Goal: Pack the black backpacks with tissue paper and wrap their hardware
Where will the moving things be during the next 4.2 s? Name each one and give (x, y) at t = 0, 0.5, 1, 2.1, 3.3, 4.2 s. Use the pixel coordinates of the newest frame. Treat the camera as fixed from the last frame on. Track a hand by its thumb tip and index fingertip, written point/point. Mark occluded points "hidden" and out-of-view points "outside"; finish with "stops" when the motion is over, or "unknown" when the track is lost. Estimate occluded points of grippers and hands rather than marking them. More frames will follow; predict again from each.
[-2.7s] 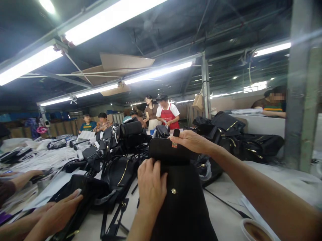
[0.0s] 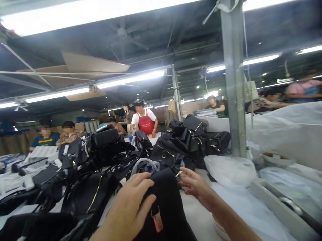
black backpack with gold clasp: (162, 211) (154, 204) (153, 213) (148, 219) (149, 220) (148, 223)
left hand: (152, 194)/(156, 188) (178, 174)/(180, 183) (184, 185)/(184, 193) (177, 190)/(180, 198) (177, 192)/(180, 199) (172, 188)/(174, 198)
right hand: (181, 178)/(180, 169) (182, 178)/(181, 177) (188, 188)/(191, 186) (184, 201)/(189, 197) (183, 189)/(188, 194) (179, 189)/(179, 189)

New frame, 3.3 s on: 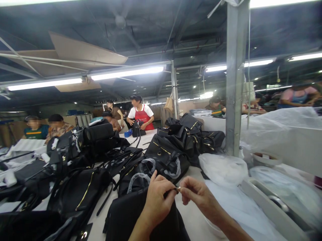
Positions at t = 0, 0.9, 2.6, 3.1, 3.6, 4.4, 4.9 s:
black backpack with gold clasp: (142, 218) (141, 221) (141, 210) (135, 219) (136, 218) (137, 206) (144, 205)
left hand: (173, 190)/(176, 198) (167, 186)/(169, 196) unknown
right hand: (180, 188)/(184, 193) (175, 187)/(175, 187) (184, 171)/(184, 172) unknown

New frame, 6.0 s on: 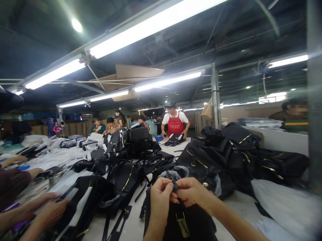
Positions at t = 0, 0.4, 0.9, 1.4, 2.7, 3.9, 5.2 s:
black backpack with gold clasp: (179, 218) (178, 220) (176, 223) (176, 230) (169, 215) (176, 218) (180, 228)
left hand: (174, 180)/(171, 184) (176, 192)/(172, 192) (173, 199)/(169, 197) (170, 197)/(167, 196) (171, 194)/(170, 194) (166, 187)/(169, 191) (172, 197)/(173, 195)
right hand: (179, 197)/(175, 197) (171, 192)/(169, 192) (172, 194)/(170, 186) (169, 190)/(165, 183) (168, 198)/(168, 199) (174, 202)/(174, 201) outside/(280, 234)

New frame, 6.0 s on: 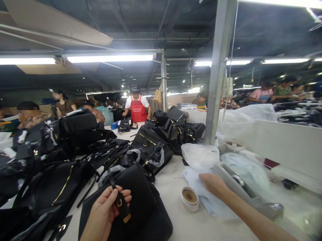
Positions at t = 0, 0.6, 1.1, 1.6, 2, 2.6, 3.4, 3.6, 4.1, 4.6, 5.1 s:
black backpack with gold clasp: (131, 208) (124, 225) (118, 227) (115, 224) (113, 221) (116, 218) (112, 220) (117, 213) (121, 208) (121, 215) (119, 221)
small white tissue paper sheet: hidden (137, 178) (131, 198) (125, 201) (119, 204) (122, 202) (113, 203) (114, 202) (109, 204) (105, 205) (109, 203)
left hand: (121, 188)/(120, 188) (113, 192)/(115, 195) (120, 194)/(123, 197) (118, 200)/(118, 208) (110, 207)/(109, 200) (109, 204)/(107, 193) (109, 190)/(113, 189) (111, 191)/(112, 189) (105, 185)/(112, 188) (107, 189)/(109, 183) (112, 187)/(112, 184)

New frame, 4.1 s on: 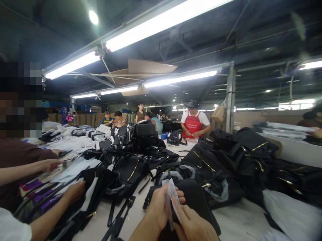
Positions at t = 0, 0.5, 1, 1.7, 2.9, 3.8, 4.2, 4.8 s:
black backpack with gold clasp: (184, 211) (183, 218) (181, 222) (181, 225) (184, 226) (180, 215) stops
small white tissue paper sheet: (173, 201) (169, 199) (172, 200) (177, 206) (185, 206) (171, 186) stops
left hand: (171, 183)/(176, 189) (172, 188)/(172, 183) (176, 188)/(175, 185) (175, 191)/(174, 187) (184, 188)/(178, 190) (176, 188)/(171, 186) (174, 191)/(170, 187) (173, 189)/(169, 184)
right hand: (182, 222)/(170, 198) (183, 219)/(186, 238) (172, 203)/(180, 191) (181, 216)/(177, 216) (190, 218)/(196, 236) (173, 186)/(174, 180) (174, 184)/(176, 185) (171, 188)/(175, 191)

